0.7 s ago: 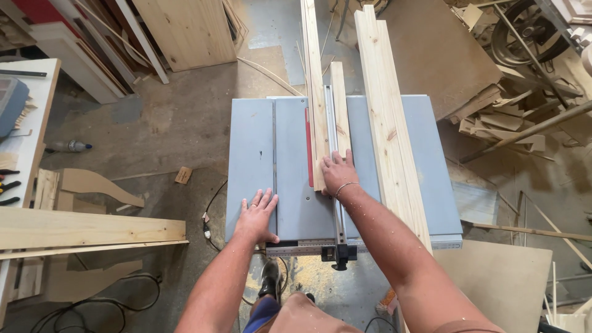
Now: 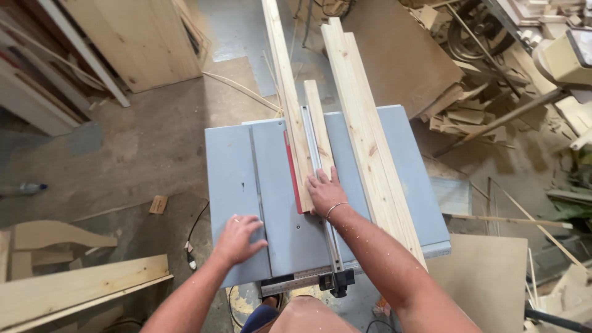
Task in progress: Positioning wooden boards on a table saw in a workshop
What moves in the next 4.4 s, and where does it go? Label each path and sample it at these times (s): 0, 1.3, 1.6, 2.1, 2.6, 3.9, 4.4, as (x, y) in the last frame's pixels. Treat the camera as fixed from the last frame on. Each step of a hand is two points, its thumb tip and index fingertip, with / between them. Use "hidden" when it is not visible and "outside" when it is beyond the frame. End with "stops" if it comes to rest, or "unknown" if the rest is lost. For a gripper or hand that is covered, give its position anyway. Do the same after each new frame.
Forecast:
long pine board: (290, 97) (288, 94) (289, 91) (290, 88) (290, 85) (284, 64) (276, 93)
thin pine strip: (282, 97) (281, 97) (282, 95) (283, 94) (283, 91) (207, 116) (185, 151)
left hand: (265, 244)/(263, 225) (292, 120)/(287, 123) (292, 119)/(287, 122) (291, 119)/(287, 122) (292, 113)/(288, 116) (213, 145)/(210, 145) (187, 199)/(186, 197)
right hand: (312, 214)/(307, 181) (310, 201)/(305, 170) (309, 198)/(305, 168) (308, 193)/(304, 163) (308, 187)/(304, 158) (303, 150)/(299, 123) (305, 126)/(303, 125)

